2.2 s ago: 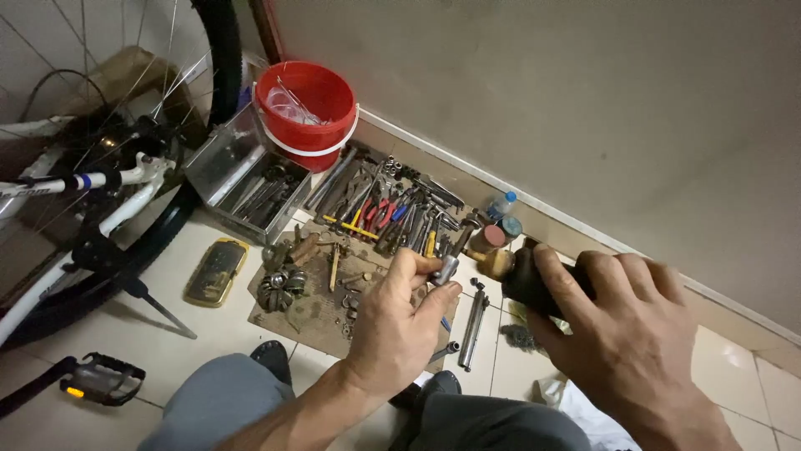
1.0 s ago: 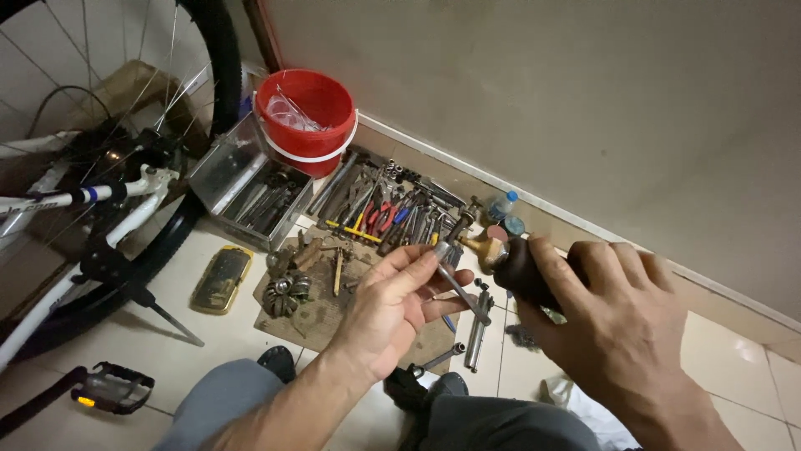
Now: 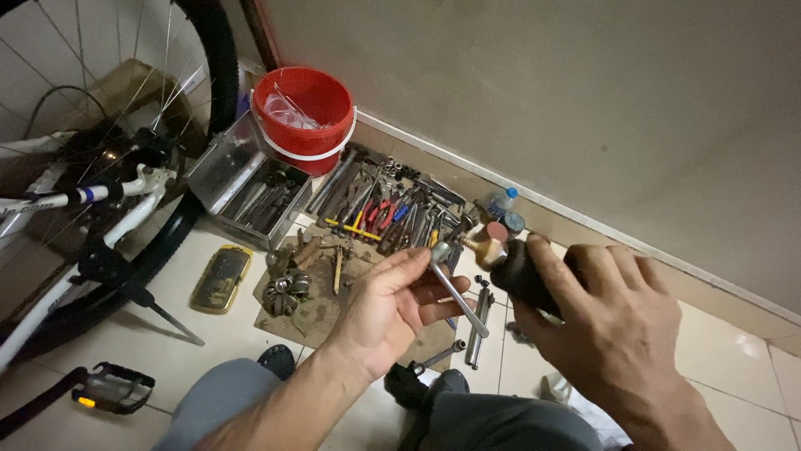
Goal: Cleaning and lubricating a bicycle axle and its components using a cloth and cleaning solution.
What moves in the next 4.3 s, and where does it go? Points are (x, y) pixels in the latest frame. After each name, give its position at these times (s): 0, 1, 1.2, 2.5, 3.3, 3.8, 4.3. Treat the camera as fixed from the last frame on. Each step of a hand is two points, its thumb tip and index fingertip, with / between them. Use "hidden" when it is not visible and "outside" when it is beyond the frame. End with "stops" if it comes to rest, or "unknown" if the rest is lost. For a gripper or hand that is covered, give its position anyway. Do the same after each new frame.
black squeeze bottle with yellow nozzle: (531, 276) (484, 273) (479, 268) (472, 273) stops
metal axle with silver lever handle: (447, 247) (420, 233) (421, 228) (424, 229) (434, 247) stops
dirty white and blue toothbrush: (449, 321) (449, 321) (449, 321) (453, 276) (485, 258) (482, 265) (487, 264)
left hand: (425, 254)/(434, 257) (415, 225)/(429, 220) (419, 209)/(444, 200) (414, 245)/(410, 240) (437, 272)/(428, 259) (419, 259)/(419, 249) (417, 253)/(423, 253)
right hand: (522, 293)/(533, 240) (479, 274)/(495, 261) (474, 271)/(489, 260) (451, 279)/(451, 281) (502, 294)/(502, 276) (494, 292)/(495, 286) (498, 291)/(498, 281)

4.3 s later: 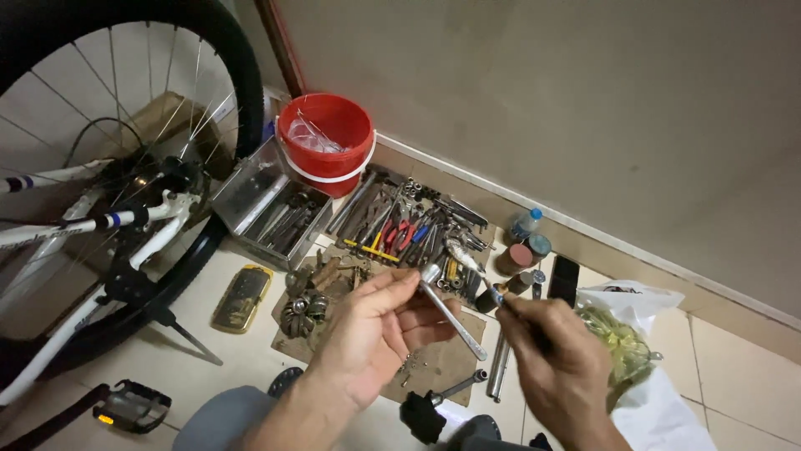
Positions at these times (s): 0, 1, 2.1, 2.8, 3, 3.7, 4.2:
metal axle with silver lever handle: (434, 269) (419, 272) (413, 265) (411, 267) (411, 260) (427, 265) (418, 261)
dirty white and blue toothbrush: (493, 292) (476, 293) (463, 308) (462, 315) (496, 296) (488, 292) (468, 303)
left hand: (417, 279)/(423, 279) (422, 279)/(423, 278) (406, 281)/(403, 266) (387, 268)/(408, 270) (387, 268)/(406, 260) (410, 282)/(421, 269) (420, 276)/(419, 276)
right hand: (505, 322)/(506, 311) (499, 321)/(504, 309) (477, 337)/(479, 325) (484, 335)/(487, 330) (512, 316)/(520, 301) (507, 312)/(513, 308) (492, 320)/(496, 312)

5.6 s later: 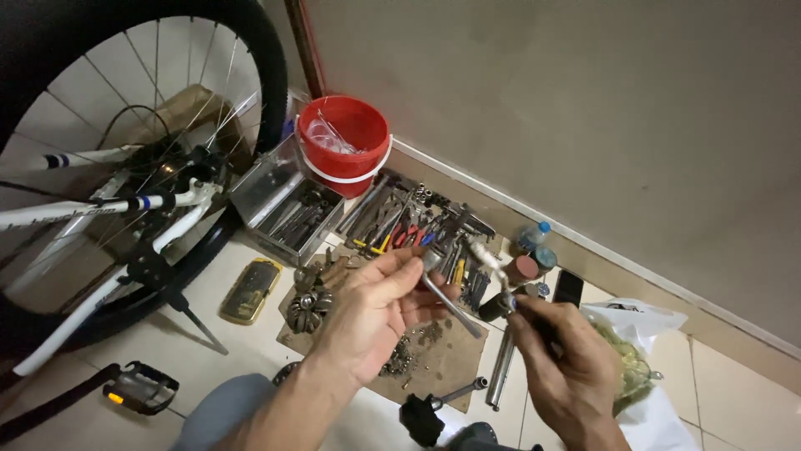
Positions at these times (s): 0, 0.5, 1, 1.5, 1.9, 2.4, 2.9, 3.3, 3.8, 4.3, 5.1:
metal axle with silver lever handle: (436, 256) (444, 270) (447, 270) (440, 270) (438, 269) (434, 272) (435, 272) (467, 309) (494, 329) (488, 316) (488, 346)
dirty white and blue toothbrush: (507, 297) (523, 284) (529, 283) (535, 292) (511, 299) (491, 308) (501, 309) (581, 303) (568, 296) (597, 297) (557, 352)
left hand: (418, 270)/(433, 260) (422, 277)/(440, 274) (435, 286)/(443, 270) (433, 284)/(435, 276) (431, 286)/(432, 272) (430, 286)/(430, 274) (430, 288)/(427, 268) (453, 315)/(471, 302) (475, 337)/(482, 324) (463, 324)/(469, 309) (475, 339)/(481, 324)
right hand: (514, 323)/(520, 304) (522, 310)/(533, 293) (524, 307)/(536, 291) (530, 313)/(541, 294) (514, 321)/(518, 309) (503, 332)/(501, 318) (510, 329)/(508, 316) (509, 342)/(512, 293) (517, 341)/(516, 325) (536, 338)/(539, 276) (485, 365)/(485, 328)

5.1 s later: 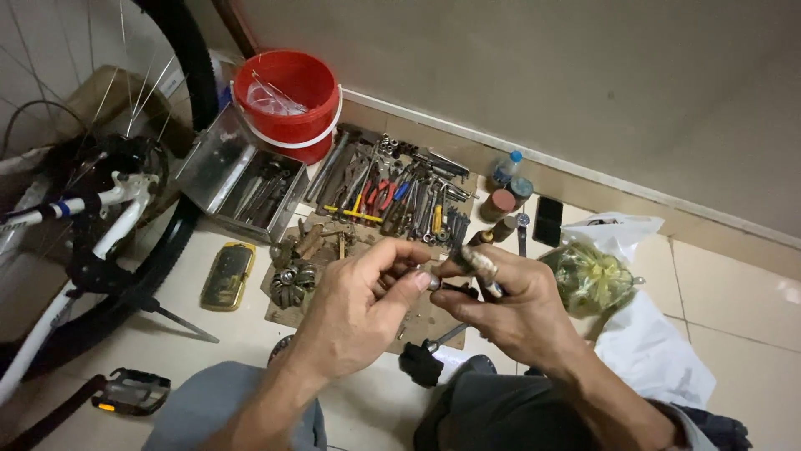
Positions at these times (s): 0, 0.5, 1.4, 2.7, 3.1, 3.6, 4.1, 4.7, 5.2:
metal axle with silver lever handle: (438, 283) (416, 258) (401, 237) (408, 249) (398, 259) (412, 237) (433, 242) (468, 278) (473, 323)
dirty white and blue toothbrush: (486, 276) (502, 247) (441, 288) (491, 296) (452, 333) (448, 317) stops
black cloth rag: (421, 363) (421, 363) (421, 363) (421, 363) (421, 363) (416, 350) (444, 302) (501, 295) (502, 348)
left hand: (421, 279)/(430, 262) (393, 255)/(398, 246) (387, 245)/(387, 229) (387, 253)/(388, 243) (375, 266)/(375, 253) (395, 243)/(394, 236) (412, 242)/(418, 237) (453, 272)/(467, 273) (471, 307)/(482, 314)
right hand: (439, 303)/(432, 265) (448, 282)/(461, 238) (450, 304)/(432, 315) (494, 294)/(479, 293) (456, 324)/(450, 323) (401, 352)/(426, 343) (471, 304)/(463, 289) (526, 319)/(528, 290) (512, 368)/(535, 360)

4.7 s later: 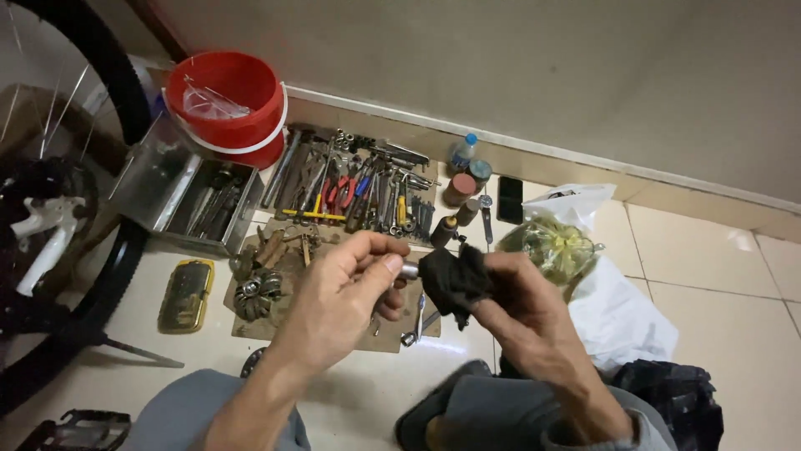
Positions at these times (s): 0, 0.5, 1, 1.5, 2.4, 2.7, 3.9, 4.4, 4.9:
metal axle with silver lever handle: (412, 269) (424, 315) (423, 292) (420, 308) (410, 270) (388, 247) (412, 270) (404, 267) (417, 286)
black cloth rag: (453, 282) (460, 334) (457, 328) (454, 330) (478, 248) (449, 291) (494, 256) (458, 258) (456, 297)
left hand: (395, 265)/(411, 263) (419, 298)/(432, 304) (421, 298)/(435, 276) (422, 312)/(432, 299) (393, 275)/(397, 250) (360, 252)/(369, 235) (385, 263)/(398, 246) (383, 264)/(391, 247) (404, 284)/(407, 270)
right hand: (476, 303)/(475, 273) (466, 355)/(488, 344) (452, 333)/(471, 314) (459, 315)/(475, 315) (506, 244)/(507, 225) (468, 274)/(463, 266) (497, 248)/(496, 228) (479, 270)/(465, 230) (451, 322)/(451, 288)

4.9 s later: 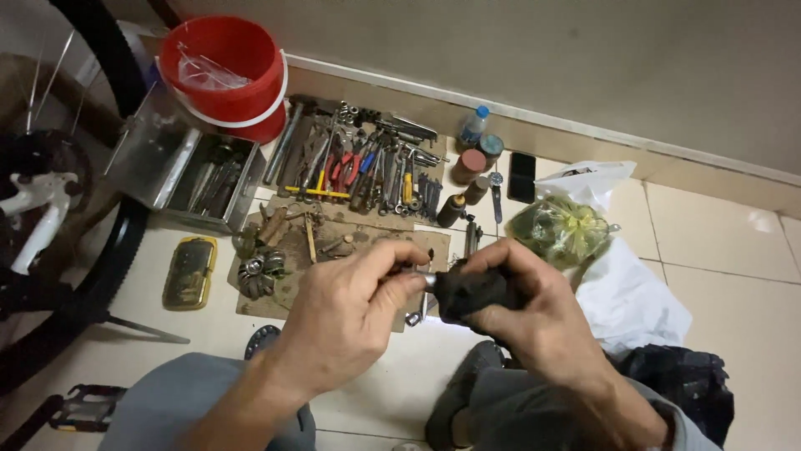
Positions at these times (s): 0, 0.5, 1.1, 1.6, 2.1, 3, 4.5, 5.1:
metal axle with silver lever handle: (429, 281) (426, 270) (430, 284) (427, 297) (420, 267) (387, 263) (416, 266) (428, 285)
black cloth rag: (473, 296) (475, 267) (468, 308) (467, 314) (501, 268) (428, 268) (463, 291) (489, 299)
left hand: (415, 278)/(419, 262) (409, 268)/(412, 251) (428, 286)/(434, 272) (423, 291)/(430, 284) (393, 257)/(406, 253) (379, 248)/(387, 245) (401, 260)/(411, 257) (413, 267)/(424, 282)
right hand: (465, 317)/(466, 281) (491, 285)/(473, 237) (458, 325)/(453, 304) (462, 328)/(451, 315) (518, 242)/(502, 247) (463, 311)/(433, 254) (458, 291)/(439, 267) (474, 307)/(478, 285)

